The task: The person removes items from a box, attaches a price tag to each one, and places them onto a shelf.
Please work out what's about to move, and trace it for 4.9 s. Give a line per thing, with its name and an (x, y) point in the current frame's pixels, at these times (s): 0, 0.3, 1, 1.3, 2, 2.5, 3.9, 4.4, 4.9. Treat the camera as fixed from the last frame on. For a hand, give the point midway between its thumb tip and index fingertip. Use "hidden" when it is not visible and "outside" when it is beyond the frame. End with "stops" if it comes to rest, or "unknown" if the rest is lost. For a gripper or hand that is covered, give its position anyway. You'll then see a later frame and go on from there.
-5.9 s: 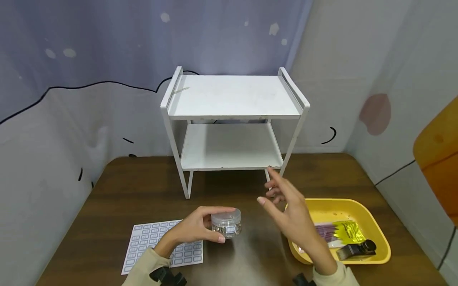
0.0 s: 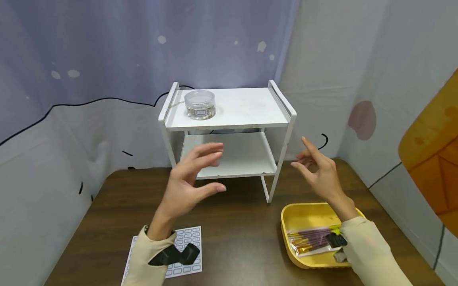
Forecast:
black perfume bottle: (341, 257) (341, 257) (341, 257) (341, 257) (356, 250) (354, 248) (351, 246) (353, 238) (317, 211)
left hand: (223, 171) (251, 194) (313, 224) (340, 235) (357, 250) (360, 251) (354, 237) (355, 226) (316, 204)
right hand: (295, 153) (322, 173) (356, 215) (356, 219) stops

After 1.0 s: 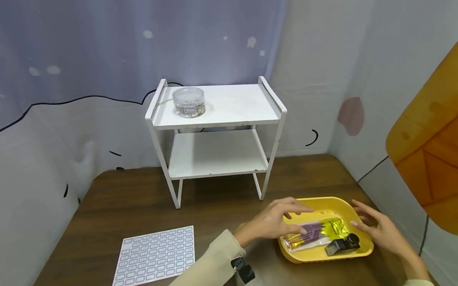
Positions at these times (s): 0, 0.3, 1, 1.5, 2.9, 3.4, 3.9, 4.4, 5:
black perfume bottle: (341, 246) (341, 246) (346, 244) (344, 242) (341, 240) (343, 232) (308, 207) (246, 218) (236, 227)
left hand: (305, 220) (330, 229) (348, 243) (350, 244) (344, 231) (345, 220) (308, 200) (247, 209) (236, 220)

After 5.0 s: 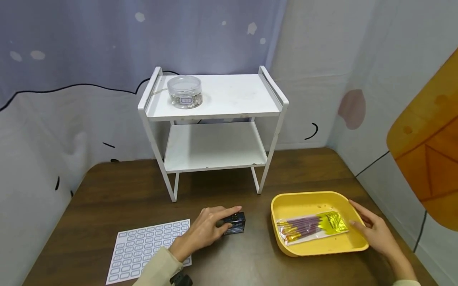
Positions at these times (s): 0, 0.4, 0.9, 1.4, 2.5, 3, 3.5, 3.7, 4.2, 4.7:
left hand: (233, 215) (233, 216) (232, 215) (174, 218) (131, 231) (124, 227) (119, 227) stops
right hand: (344, 208) (343, 208) (344, 208) (354, 191) (286, 177) (282, 182) (282, 185) (281, 187) stops

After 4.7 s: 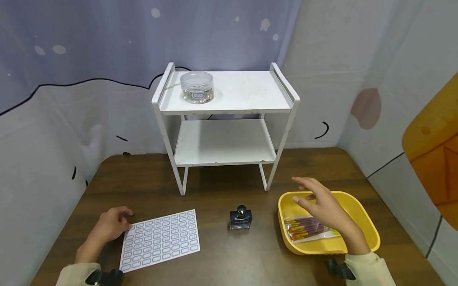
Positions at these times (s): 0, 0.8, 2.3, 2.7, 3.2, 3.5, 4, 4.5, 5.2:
sheet of blue-bordered labels: (162, 240) (162, 242) (163, 247) (160, 245) (163, 240) (174, 238) (190, 241) (217, 246) (228, 251)
small price sticker: hidden hidden hidden hidden hidden hidden (169, 237) (198, 239) (203, 240)
left hand: (130, 219) (139, 228) (137, 233) (136, 229) (139, 227) (147, 221) (159, 221) (183, 223) (195, 223)
right hand: (289, 187) (286, 187) (281, 187) (279, 189) (275, 190) (262, 195) (225, 216) (199, 235) (202, 242)

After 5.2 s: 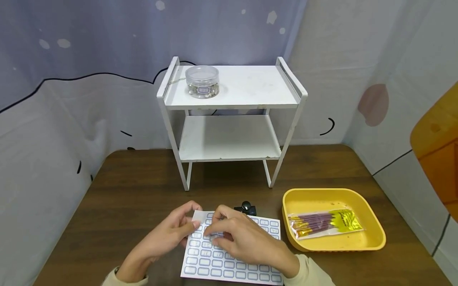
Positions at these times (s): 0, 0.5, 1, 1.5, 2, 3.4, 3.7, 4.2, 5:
sheet of blue-bordered labels: (233, 247) (234, 247) (233, 249) (233, 248) (233, 248) (233, 244) (228, 244) (209, 242) (179, 239)
small price sticker: (208, 236) (211, 238) (214, 240) (215, 240) (217, 239) (221, 237) (227, 234) (233, 229) (243, 220)
left hand: (200, 219) (201, 221) (201, 221) (200, 221) (199, 221) (199, 220) (194, 220) (177, 219) (152, 221)
right hand: (207, 238) (209, 238) (213, 239) (214, 238) (216, 238) (221, 236) (225, 234) (229, 230) (235, 218)

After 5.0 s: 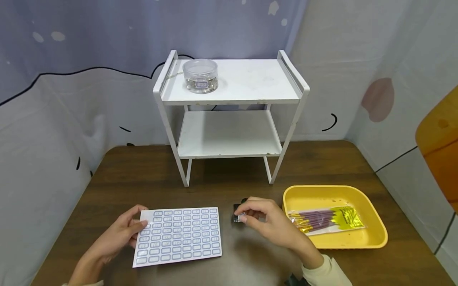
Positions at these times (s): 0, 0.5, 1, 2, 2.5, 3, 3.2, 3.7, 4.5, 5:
sheet of blue-bordered labels: (178, 236) (168, 231) (164, 231) stops
small price sticker: (242, 218) (246, 219) (245, 221) (264, 208) (263, 208) (262, 209) (260, 211) (249, 217) (245, 215) (245, 215)
left hand: (151, 218) (140, 215) (128, 208) (234, 207) (239, 208) (238, 206) (237, 205) (239, 204) stops
right hand: (234, 216) (239, 216) (238, 217) (257, 205) (256, 204) (255, 205) (254, 208) (245, 216) stops

